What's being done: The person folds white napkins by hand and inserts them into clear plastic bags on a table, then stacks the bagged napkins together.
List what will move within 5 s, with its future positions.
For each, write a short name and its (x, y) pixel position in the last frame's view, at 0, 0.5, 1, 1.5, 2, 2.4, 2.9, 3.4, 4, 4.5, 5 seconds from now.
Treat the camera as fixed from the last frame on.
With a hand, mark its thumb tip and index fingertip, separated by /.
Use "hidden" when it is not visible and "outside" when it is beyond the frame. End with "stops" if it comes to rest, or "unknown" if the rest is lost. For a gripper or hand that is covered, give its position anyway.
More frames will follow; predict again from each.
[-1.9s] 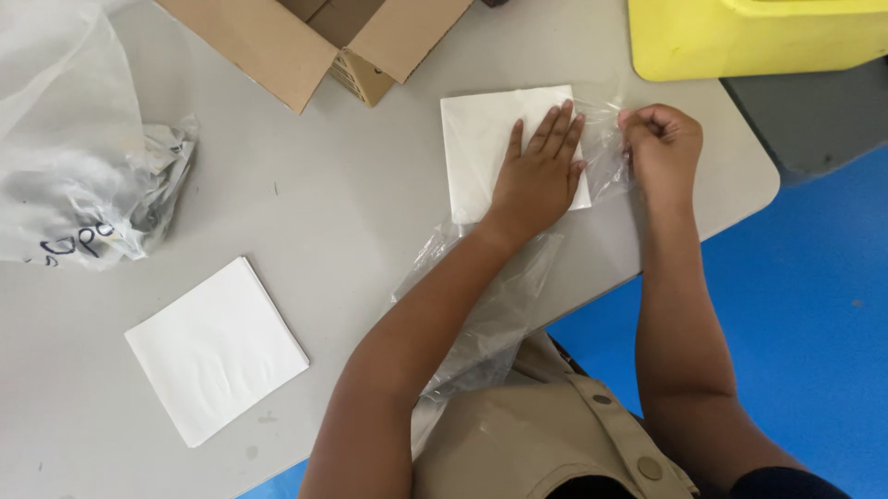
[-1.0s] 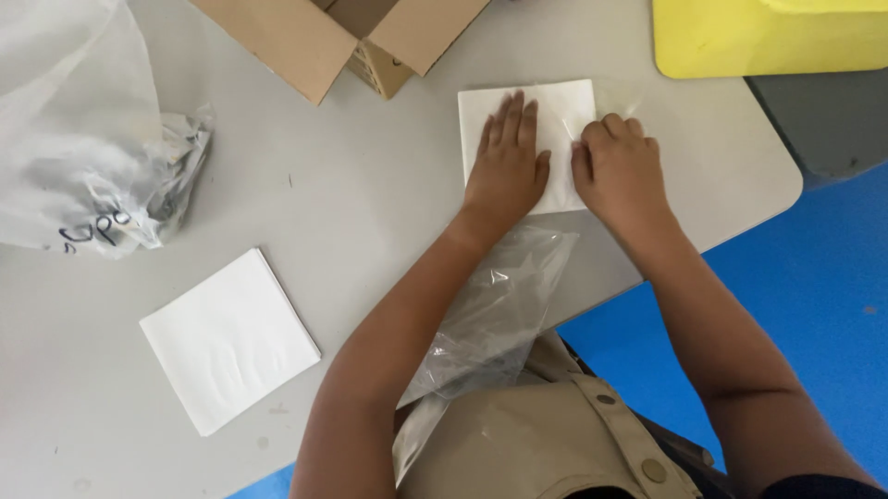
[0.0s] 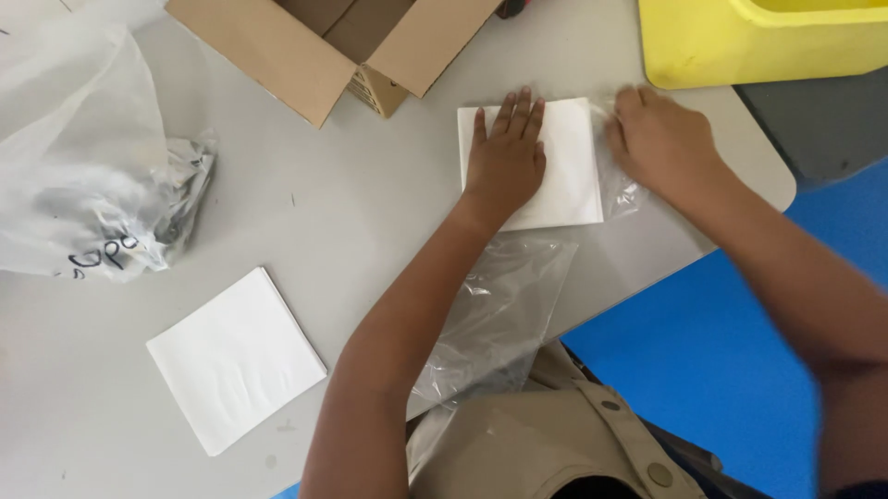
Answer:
clear plastic wrapper: (620, 173) (626, 184) (628, 233) (580, 283) stops
bunch of white napkins: hidden hidden hidden hidden hidden hidden (507, 172) (539, 175) (532, 175) (575, 139) (317, 305)
left hand: (539, 145)/(539, 99) (551, 142)/(549, 94) (551, 138)/(551, 92) (594, 191)/(563, 158) (571, 192)/(547, 185) (572, 187)/(549, 184) (563, 187)/(549, 187) (530, 170)/(509, 134) (581, 173)/(552, 151) (556, 150)/(543, 141) (306, 321)/(303, 332)
right hand: (609, 128)/(628, 114) (632, 135)/(641, 139) (670, 306)/(692, 318) (601, 159)/(592, 153) (589, 164)/(584, 155) (589, 171)/(576, 157) (567, 162)/(574, 135) (589, 156)/(592, 134) (588, 159)/(576, 145) (621, 143)/(617, 117) (319, 333)/(315, 307)

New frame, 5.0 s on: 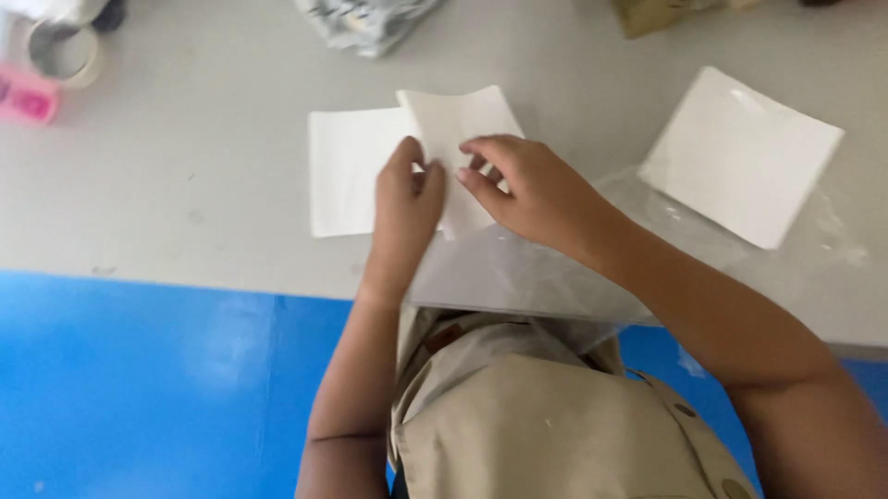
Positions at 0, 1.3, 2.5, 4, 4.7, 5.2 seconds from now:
left hand: (436, 165)/(427, 172) (423, 189)/(432, 167) (443, 185)/(442, 196) (456, 192)/(437, 184) (437, 194)/(430, 198) (441, 192)/(430, 201)
right hand: (466, 176)/(466, 152) (455, 158)/(449, 128) (450, 170)/(453, 167) stops

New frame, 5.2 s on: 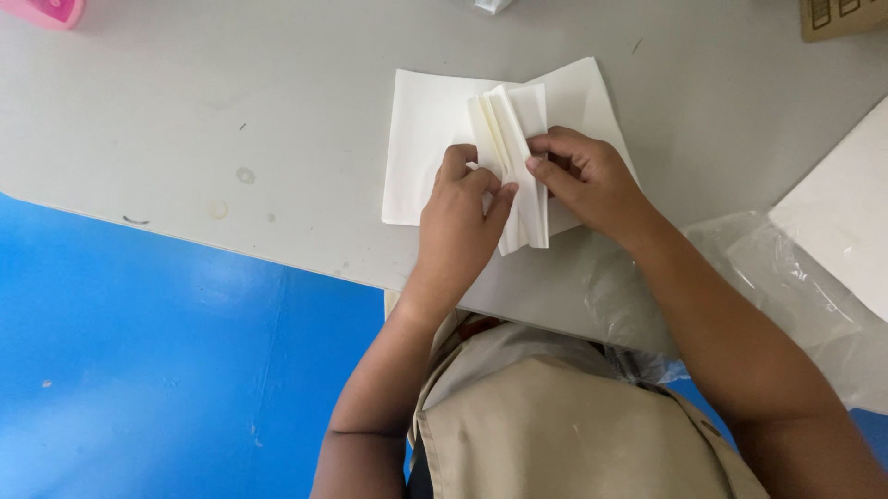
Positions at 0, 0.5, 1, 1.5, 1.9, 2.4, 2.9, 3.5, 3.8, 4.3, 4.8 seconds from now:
left hand: (513, 188)/(496, 196) (506, 184)/(479, 151) (534, 197)/(500, 191) (530, 196)/(497, 195) (526, 195)/(494, 196) (521, 190)/(497, 170) (526, 199)/(501, 188) (524, 201)/(498, 189) (522, 201)/(496, 189) (493, 189)/(452, 122) (537, 199)/(502, 183)
right hand: (529, 161)/(520, 156) (528, 161)/(520, 158) (525, 168)/(517, 154) (524, 168)/(514, 153) (521, 167)/(514, 154) (518, 170)/(513, 153) (522, 170)/(509, 154) (516, 176)/(511, 152) (516, 176)/(511, 153) (540, 158)/(509, 151) (528, 172)/(520, 114)

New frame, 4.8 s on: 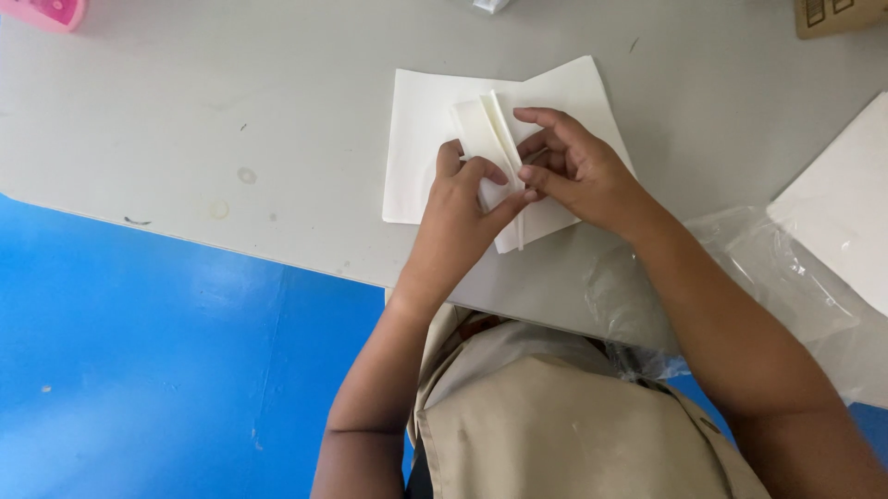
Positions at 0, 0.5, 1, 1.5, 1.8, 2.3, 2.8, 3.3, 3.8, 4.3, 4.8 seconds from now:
left hand: (532, 199)/(498, 184) (528, 200)/(497, 186) (499, 176)/(484, 183) (501, 177)/(482, 188) (503, 179)/(482, 189) (504, 178)/(478, 192) (507, 168)/(477, 189) (507, 165)/(473, 194) (507, 166)/(475, 194) (492, 163)/(462, 118) (490, 154)/(481, 153)
right hand: (523, 172)/(514, 115) (518, 174)/(511, 124) (530, 159)/(522, 162) (529, 161)/(519, 164) (533, 159)/(523, 163) (537, 156)/(530, 138) (504, 211)/(521, 190) (509, 210)/(518, 199) (505, 210)/(518, 200) (519, 178)/(520, 132) (515, 181)/(516, 150)

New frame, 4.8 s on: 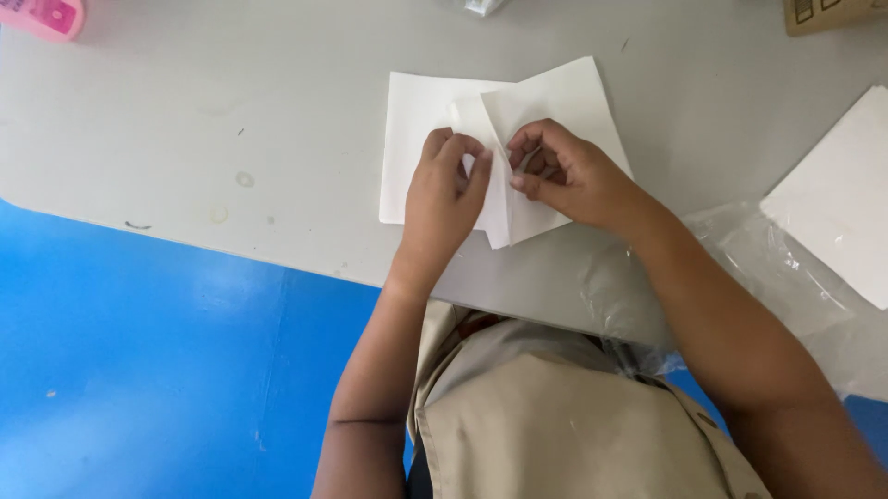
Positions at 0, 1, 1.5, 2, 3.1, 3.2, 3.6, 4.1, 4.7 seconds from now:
bunch of white napkins: (538, 150) (530, 149) (478, 132) stops
thin bunch of white napkins: hidden hidden hidden hidden (848, 137) (867, 164) outside (590, 142) (578, 156)
left hand: (489, 156)/(480, 155) (470, 151)/(459, 163) (478, 103)/(460, 78) (782, 154)/(812, 82) (857, 219)/(882, 120) (857, 210)/outside (734, 123)/(759, 92) (496, 160)/(543, 171) (523, 171)/(540, 184)
right hand: (513, 183)/(514, 153) (511, 170)/(508, 170) (526, 144)/(502, 139) (879, 140)/outside outside outside (822, 168)/outside (522, 191)/(535, 151) (533, 183)/(528, 167)

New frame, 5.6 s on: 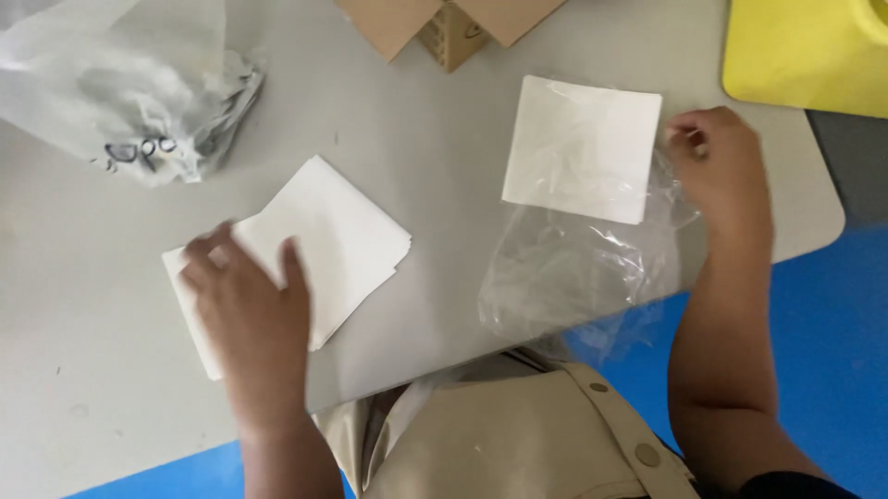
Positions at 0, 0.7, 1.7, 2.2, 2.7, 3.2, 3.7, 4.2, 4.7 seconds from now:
clear plastic wrapper: (583, 256) (583, 256) (567, 246) (564, 247) (564, 244) (563, 247) (568, 241) stops
stack of white napkins: (583, 148) (571, 130) (565, 133) stops
left hand: (289, 244)/(228, 227) (608, 104)/(587, 112) (615, 103)/(602, 104) (617, 102)/(601, 112) (597, 106)/(582, 88) (618, 107)/(591, 110) (597, 104)/(602, 59) (608, 108)/(594, 110) (594, 96)/(582, 104)
right hand: (676, 133)/(675, 125) (639, 144)/(623, 123) (627, 149)/(624, 107) (622, 149)/(625, 111) (617, 153)/(623, 123) (611, 153)/(613, 125) (636, 151)/(634, 113) (621, 160)/(613, 127) (624, 157)/(630, 120)

